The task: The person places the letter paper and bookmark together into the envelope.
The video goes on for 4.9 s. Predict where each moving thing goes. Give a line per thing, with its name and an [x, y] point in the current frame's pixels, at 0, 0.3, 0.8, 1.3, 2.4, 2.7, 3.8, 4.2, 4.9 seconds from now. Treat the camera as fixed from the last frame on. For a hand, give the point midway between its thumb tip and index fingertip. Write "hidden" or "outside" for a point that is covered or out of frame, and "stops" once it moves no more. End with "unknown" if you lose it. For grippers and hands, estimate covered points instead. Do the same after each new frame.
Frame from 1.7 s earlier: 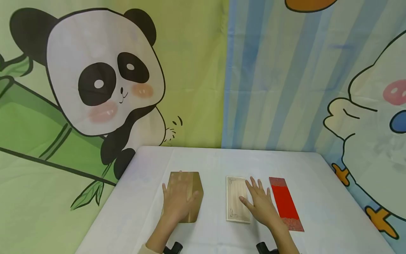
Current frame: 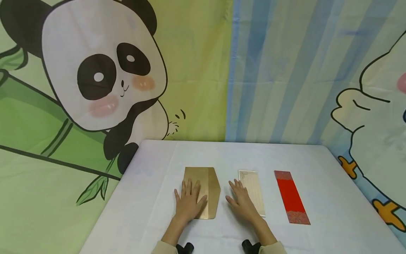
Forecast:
left hand: [200, 189] [194, 185] [193, 187] [193, 186] [200, 187] [202, 188] stops
right hand: [227, 190] [215, 188] [211, 189] stops

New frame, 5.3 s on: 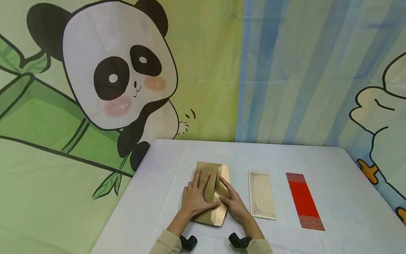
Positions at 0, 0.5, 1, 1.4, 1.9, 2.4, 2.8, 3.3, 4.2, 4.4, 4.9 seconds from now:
cream lined letter paper: [261, 195] [261, 195] [261, 195] [261, 195] [261, 195] [261, 195] [259, 194] [259, 193] [255, 195] [244, 194] [227, 195]
right hand: [218, 188] [218, 189] [218, 188] [218, 190] [224, 188] [263, 193] [262, 193] [261, 193] [259, 190] [247, 189] [231, 190]

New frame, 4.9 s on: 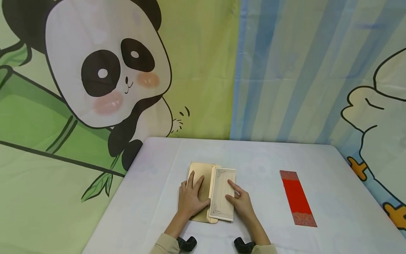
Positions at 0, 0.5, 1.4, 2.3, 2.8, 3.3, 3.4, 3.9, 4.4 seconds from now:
cream lined letter paper: [223, 194] [220, 195] [217, 197] [215, 194] [213, 195] stops
right hand: [226, 189] [223, 191] [218, 195] [215, 194] [213, 196] [210, 195] stops

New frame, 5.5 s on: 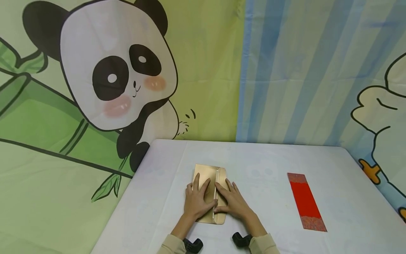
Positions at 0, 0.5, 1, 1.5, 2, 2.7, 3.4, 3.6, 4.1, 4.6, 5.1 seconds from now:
right hand: [213, 198] [213, 199] [213, 200] [212, 201] [213, 199] [293, 188] [299, 199] [299, 199] [301, 198] [305, 194] [306, 191]

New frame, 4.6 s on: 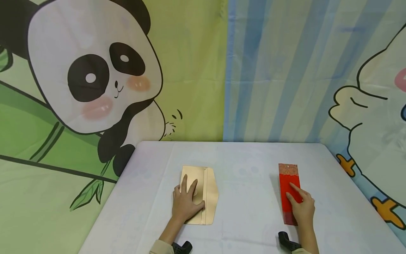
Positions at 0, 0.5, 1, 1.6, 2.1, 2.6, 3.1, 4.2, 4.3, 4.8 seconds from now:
red bookmark: [291, 194] [290, 194] [273, 192] [227, 192] [215, 195] [213, 196] [213, 195] [211, 196] stops
right hand: [289, 189] [290, 187] [274, 187] [228, 186] [214, 190] [213, 191] [211, 190] [209, 192] stops

